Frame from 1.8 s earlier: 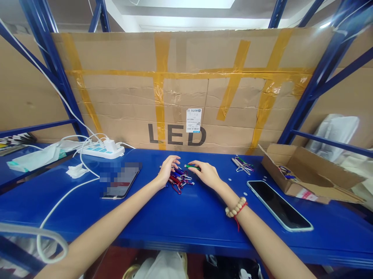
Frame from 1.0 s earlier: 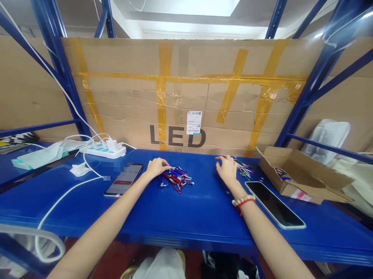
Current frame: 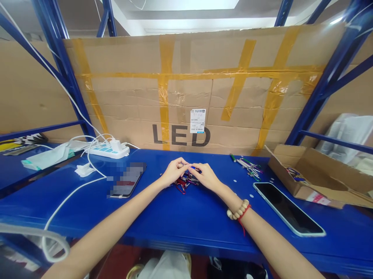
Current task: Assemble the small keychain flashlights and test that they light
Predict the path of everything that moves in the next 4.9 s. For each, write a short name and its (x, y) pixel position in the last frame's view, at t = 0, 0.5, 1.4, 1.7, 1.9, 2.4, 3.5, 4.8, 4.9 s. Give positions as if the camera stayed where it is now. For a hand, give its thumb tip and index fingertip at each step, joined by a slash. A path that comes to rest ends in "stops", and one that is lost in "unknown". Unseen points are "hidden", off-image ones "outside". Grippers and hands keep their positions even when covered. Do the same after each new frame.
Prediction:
blue keychain flashlight body: (191, 167) (194, 170) (194, 169) (189, 167) (186, 165) (186, 161) (184, 162) (188, 165) (188, 168)
blue flashlight end cap with carabiner: (198, 170) (201, 171) (200, 170) (196, 169) (194, 167) (193, 162) (195, 166) (198, 163) (198, 163)
left hand: (192, 164)/(187, 167) (174, 152)/(180, 158) (179, 155)/(185, 162) (180, 156)/(184, 160) (190, 163)/(191, 164) (187, 159)/(187, 163) (186, 156)/(185, 165) (188, 163)/(187, 172) (191, 167)/(187, 175)
right hand: (188, 168)/(186, 170) (188, 169)/(189, 173) (188, 168)/(190, 173) (189, 168)/(185, 166) (187, 171)/(184, 164) (194, 161)/(190, 160) (189, 166)/(188, 166) (194, 162)/(191, 166) (194, 161)/(191, 164)

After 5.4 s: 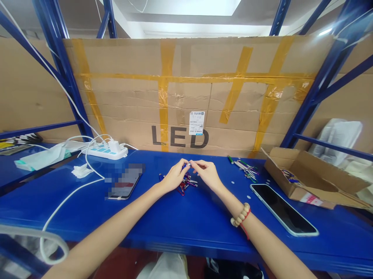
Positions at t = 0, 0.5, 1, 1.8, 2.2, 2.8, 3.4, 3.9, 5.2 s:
blue flashlight end cap with carabiner: (196, 164) (197, 164) (203, 169) stops
left hand: (189, 165)/(190, 166) (193, 165)/(192, 172) (195, 173)/(197, 172) (192, 170)/(192, 166) (192, 168)/(191, 167) (192, 171)/(192, 167) (186, 165)/(187, 162) (190, 168)/(189, 165) (188, 168)/(190, 164)
right hand: (193, 161)/(189, 163) (194, 159)/(191, 161) (206, 172)/(201, 171) (199, 179)/(197, 178) (196, 167)/(196, 167) (191, 165)/(191, 166) (194, 170)/(193, 165) (201, 177)/(199, 176) (192, 169)/(189, 168)

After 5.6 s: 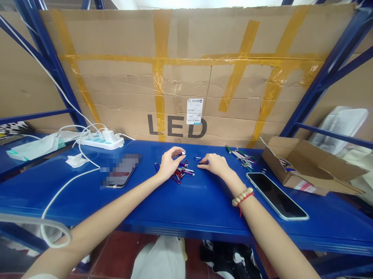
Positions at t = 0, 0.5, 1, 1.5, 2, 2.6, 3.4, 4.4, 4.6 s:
blue keychain flashlight body: (180, 154) (182, 155) (182, 156) (180, 153) (185, 155) (185, 157) (187, 159) (178, 151) (176, 152)
left hand: (186, 155)/(185, 153) (188, 157)/(187, 154) (187, 158)/(188, 154) (185, 153)/(187, 149) (189, 153)/(194, 155) (189, 156)/(193, 159) (191, 160)/(195, 161) (181, 148)/(181, 156) (186, 152)/(179, 156)
right hand: (198, 165)/(200, 164) (195, 164)/(194, 165) (189, 155)/(186, 156) (202, 154)/(202, 154) (198, 150)/(197, 151) (191, 154)/(192, 155) (190, 156)/(198, 167) (198, 161)/(196, 161) (193, 157)/(191, 158)

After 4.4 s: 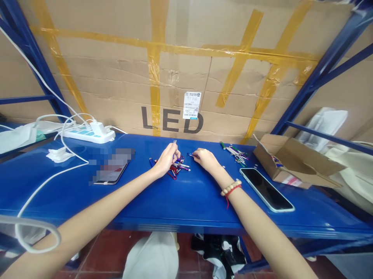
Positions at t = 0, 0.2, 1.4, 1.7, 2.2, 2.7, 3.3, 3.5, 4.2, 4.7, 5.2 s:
blue flashlight end cap with carabiner: (192, 156) (192, 154) (187, 156) (187, 156) (189, 150) (188, 152) (186, 148) (187, 151) (187, 153) (184, 156) (187, 154)
left hand: (177, 143)/(178, 152) (182, 148)/(176, 152) (182, 148)/(176, 153) (181, 148)/(176, 153) (179, 156)/(174, 160) (177, 155)/(172, 159) (179, 148)/(173, 151) (183, 147)/(175, 150) (182, 148)/(175, 152) (181, 148)/(177, 153) (183, 148)/(178, 152)
right hand: (194, 156)/(192, 157) (189, 152)/(187, 153) (181, 156)/(186, 164) (181, 154)/(185, 163) (186, 149)/(185, 154) (183, 152)/(182, 155) (186, 151)/(183, 150) (184, 153)/(182, 152) (183, 156)/(179, 147) (180, 159)/(176, 155) (183, 155)/(179, 153)

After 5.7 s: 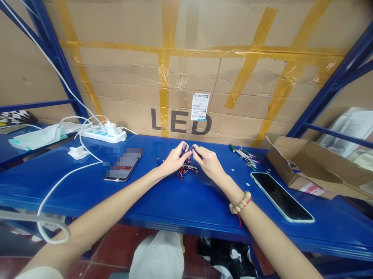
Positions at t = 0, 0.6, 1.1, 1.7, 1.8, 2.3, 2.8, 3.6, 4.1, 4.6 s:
blue keychain flashlight body: (185, 149) (181, 150) (179, 148) (186, 154) (187, 155) (189, 154) (189, 153) (190, 155) (182, 147) (179, 148)
blue flashlight end cap with carabiner: (195, 150) (193, 148) (201, 159) (202, 161) (202, 161) (202, 161) (202, 161) (201, 160) (201, 160) (194, 158)
left hand: (192, 151)/(186, 153) (192, 151)/(186, 153) (193, 153)/(183, 150) (198, 157)/(190, 158) (198, 157)/(193, 160) (194, 158)/(191, 161) (193, 153)/(193, 157) (193, 157)/(195, 160) (185, 143)/(184, 152) (189, 149)/(184, 151)
right hand: (193, 152)/(188, 147) (191, 149)/(186, 148) (199, 157)/(198, 159) (197, 148)/(196, 149) (197, 147)/(196, 148) (194, 149)/(193, 151) (195, 149)/(194, 151) (194, 153)/(197, 163) (202, 161)/(201, 161) (193, 157)/(190, 156)

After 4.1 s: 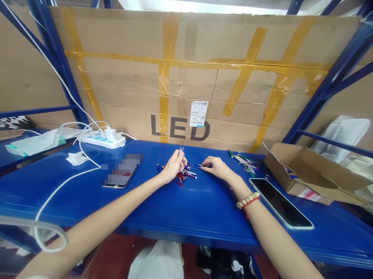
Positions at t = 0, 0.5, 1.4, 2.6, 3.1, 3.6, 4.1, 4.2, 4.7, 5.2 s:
blue keychain flashlight body: (181, 153) (178, 154) (183, 158) (185, 161) (185, 168) (189, 162) (188, 156) (188, 156) (187, 159) (189, 164)
blue flashlight end cap with carabiner: (200, 166) (193, 164) (191, 167) (192, 157) (192, 165) (197, 166) (195, 160) (195, 162) (197, 163) (198, 165)
left hand: (185, 149)/(183, 158) (188, 155)/(183, 157) (188, 160)/(184, 162) (190, 168)/(182, 168) (188, 174)/(190, 166) (191, 155)/(186, 154) (191, 155)/(187, 154) (191, 156)/(187, 155) (183, 148)/(183, 148) (182, 148)/(187, 152)
right hand: (201, 167)/(200, 167) (192, 163)/(189, 162) (186, 170)/(189, 174) (192, 160)/(187, 157) (188, 167)/(181, 153) (186, 164)/(183, 168) (193, 153)/(188, 163) (192, 153)/(190, 162) (190, 158)/(183, 162) (186, 164)/(182, 164)

